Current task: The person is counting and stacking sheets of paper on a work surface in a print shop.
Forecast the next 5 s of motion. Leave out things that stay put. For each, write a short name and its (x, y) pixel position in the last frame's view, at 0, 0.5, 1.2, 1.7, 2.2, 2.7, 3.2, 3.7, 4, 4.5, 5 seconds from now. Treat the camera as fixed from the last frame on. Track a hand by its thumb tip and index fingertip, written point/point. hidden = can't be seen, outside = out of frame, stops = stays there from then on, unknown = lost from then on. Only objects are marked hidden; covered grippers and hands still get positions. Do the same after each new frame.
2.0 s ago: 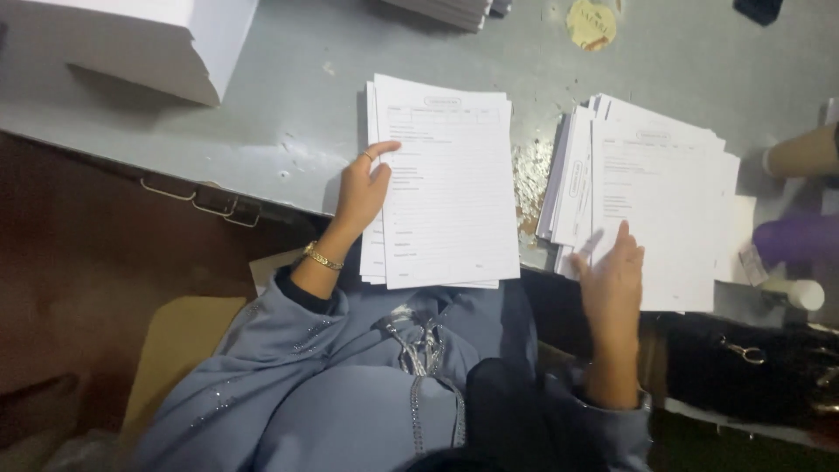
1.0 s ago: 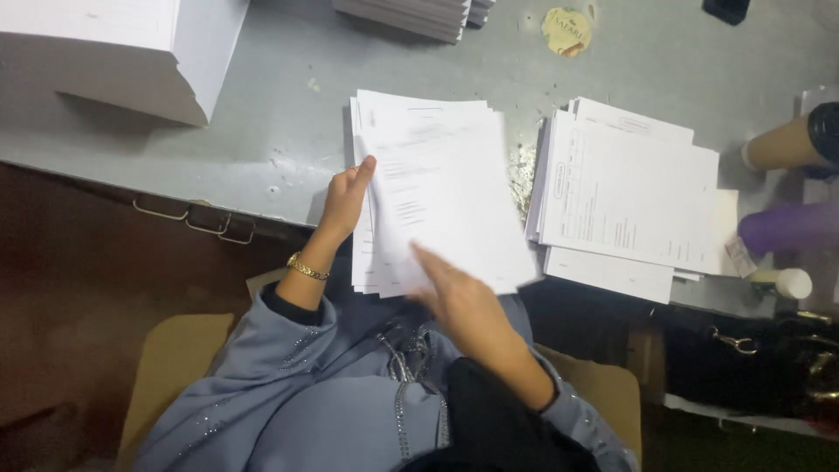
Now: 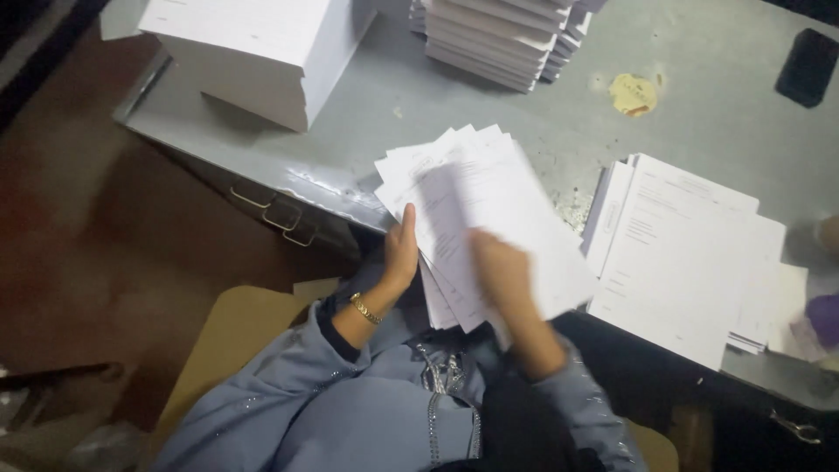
stack of printed forms: (446, 216) (434, 260) (472, 260) (499, 163) (497, 156) (514, 107) (511, 133) (497, 193) (502, 172) (512, 175) (503, 178)
thin set of printed sheets: (509, 233) (442, 268) hidden hidden hidden hidden hidden hidden hidden hidden hidden
left hand: (409, 207)/(419, 221) (371, 272)/(360, 260) (373, 240)/(393, 239) (414, 182)/(404, 172) (409, 170)/(399, 159) (422, 114)/(400, 93) (431, 162)/(399, 116) (424, 192)/(393, 126) (428, 167)/(415, 165) (429, 172)/(412, 161) (436, 164)/(416, 156)
right hand: (478, 248)/(480, 244) (524, 328)/(512, 341) (525, 293)/(540, 297) (555, 226)/(567, 213) (547, 213)/(559, 196) (545, 177)/(573, 149) (535, 191)/(577, 167) (538, 226)/(602, 172) (541, 214)/(579, 189) stops

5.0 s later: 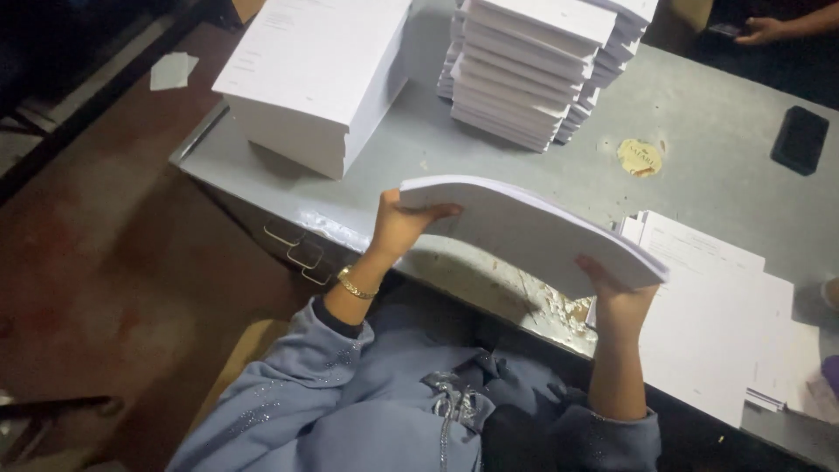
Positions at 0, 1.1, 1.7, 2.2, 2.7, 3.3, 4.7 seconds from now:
stack of printed forms: (527, 227) (521, 239) (511, 243) (470, 291) (481, 304) (486, 304) (486, 312)
left hand: (466, 212)/(447, 204) (453, 232)/(437, 206) (404, 178)/(442, 199) (433, 295)/(443, 277) (437, 299)/(434, 288) (439, 302)/(429, 285) (438, 310)/(444, 293)
right hand: (565, 262)/(602, 239) (567, 276)/(603, 245) (549, 279)/(558, 273) (558, 358)/(521, 348) (513, 340)/(529, 334) (511, 345)/(536, 350) (539, 348)/(522, 359)

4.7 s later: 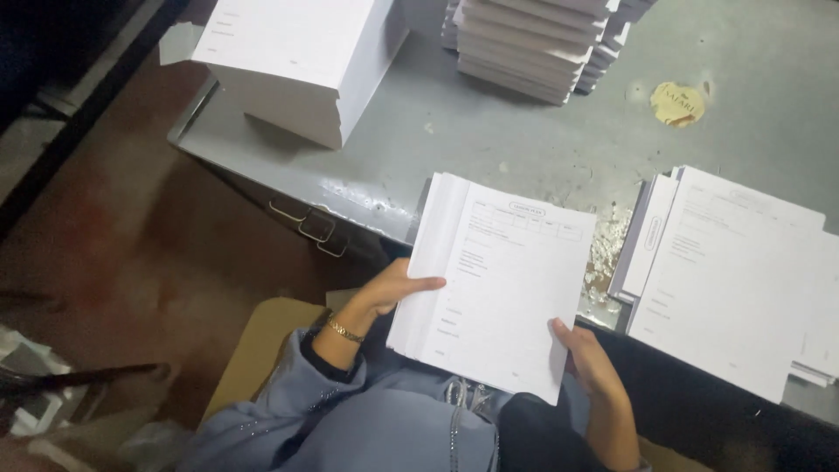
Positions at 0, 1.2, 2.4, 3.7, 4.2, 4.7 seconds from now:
stack of printed forms: (496, 286) (497, 282) (404, 203) (526, 262) (493, 282) (553, 173)
left hand: (442, 286)/(450, 267) (440, 279)/(447, 266) (317, 154)/(324, 116) (472, 299)/(464, 289) (350, 225)/(409, 249) (451, 214)/(441, 200)
right hand: (553, 321)/(535, 332) (569, 322)/(556, 323) (549, 328)/(539, 316) (584, 352)/(562, 320) (522, 358)/(546, 326) (594, 266)/(624, 244)

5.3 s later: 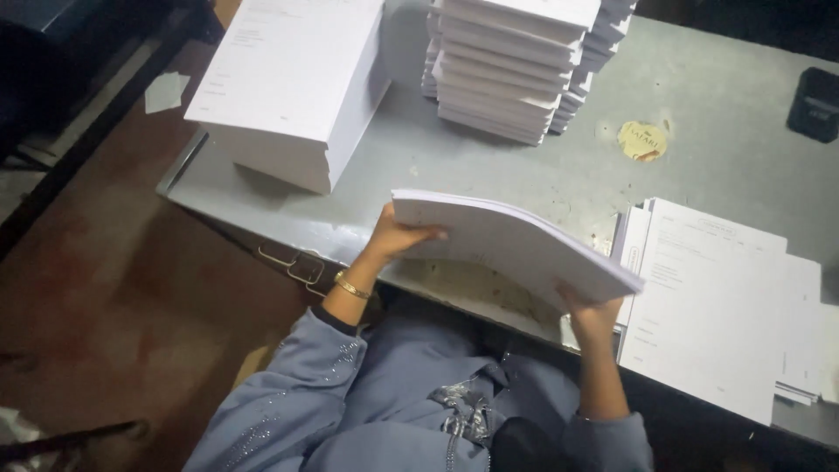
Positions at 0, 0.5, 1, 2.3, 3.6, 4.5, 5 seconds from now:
stack of printed forms: (514, 243) (520, 241) (513, 241) (516, 252) (510, 247) (518, 242) (498, 251)
left hand: (448, 238)/(438, 202) (446, 242)/(435, 216) (445, 243)/(434, 224) (442, 239)/(430, 228) (439, 238)/(421, 223) (442, 239)/(418, 242) (432, 251)/(408, 243)
right hand: (551, 283)/(602, 252) (567, 272)/(599, 250) (502, 254)/(543, 212) (593, 289)/(702, 267) (561, 291)/(608, 262) (548, 279)/(571, 262) (545, 295)/(553, 272)

